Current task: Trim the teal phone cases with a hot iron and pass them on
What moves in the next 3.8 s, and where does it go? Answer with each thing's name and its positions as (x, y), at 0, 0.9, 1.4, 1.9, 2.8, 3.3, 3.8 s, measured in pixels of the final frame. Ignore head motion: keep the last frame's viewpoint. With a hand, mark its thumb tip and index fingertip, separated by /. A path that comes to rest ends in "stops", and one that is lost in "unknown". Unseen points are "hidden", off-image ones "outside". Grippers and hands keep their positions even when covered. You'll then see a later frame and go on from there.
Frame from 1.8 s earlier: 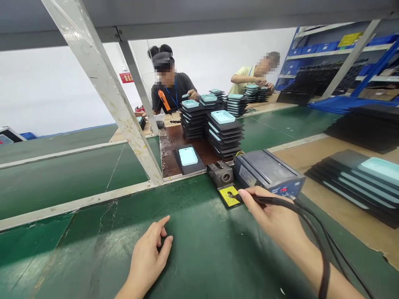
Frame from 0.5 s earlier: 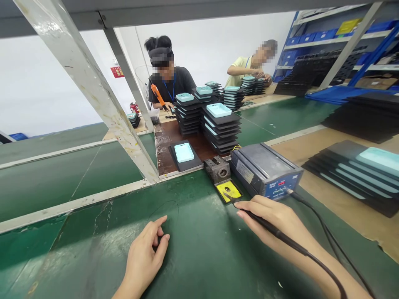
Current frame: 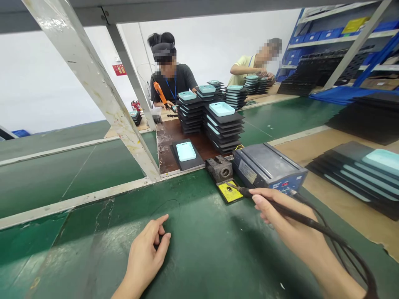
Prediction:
soldering iron with black handle: (265, 200) (270, 193) (270, 196) (271, 195) (304, 199) (293, 199) (251, 182)
right hand: (257, 198)/(252, 193) (260, 192)/(260, 192) (260, 192)/(260, 193) (262, 192)/(261, 192) (330, 201)/(316, 218) (316, 201)/(296, 197) (240, 179)/(245, 181)

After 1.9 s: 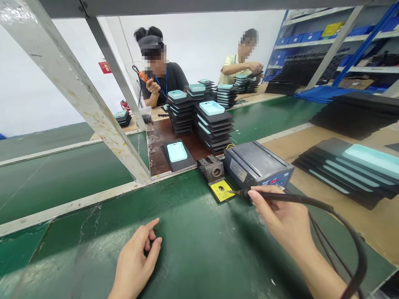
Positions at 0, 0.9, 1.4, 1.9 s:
soldering iron with black handle: (261, 195) (291, 198) (281, 198) (241, 183)
right hand: (251, 193)/(251, 192) (315, 200)/(302, 215) (302, 200)/(284, 196) (231, 180)/(236, 182)

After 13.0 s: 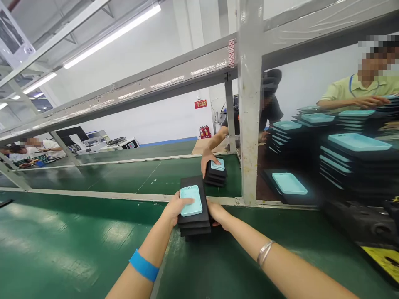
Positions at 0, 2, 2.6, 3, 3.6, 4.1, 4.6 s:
stack of black pads with teal cases: (195, 219) (197, 202) stops
teal phone case: (191, 200) (333, 291) outside outside outside (338, 297) (339, 298)
black foam pad: (194, 202) (321, 280) (337, 296) (332, 295) stops
left hand: (195, 201)/(191, 192) (324, 279)/(298, 237) (315, 274)/(299, 234) (320, 268)/(323, 244) (311, 255)/(323, 242) (310, 250)/(312, 236) (301, 256)/(314, 260)
right hand: (202, 200)/(203, 203) outside outside outside/(351, 298) outside/(334, 284) (339, 287)/(320, 254) (339, 287)/(320, 254)

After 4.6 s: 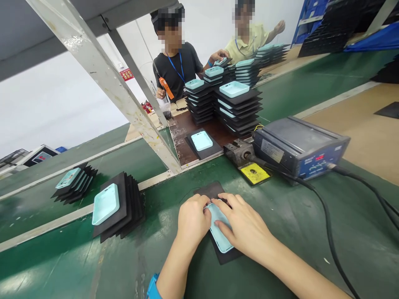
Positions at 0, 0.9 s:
left hand: (202, 210)/(211, 207) (204, 208)/(214, 193)

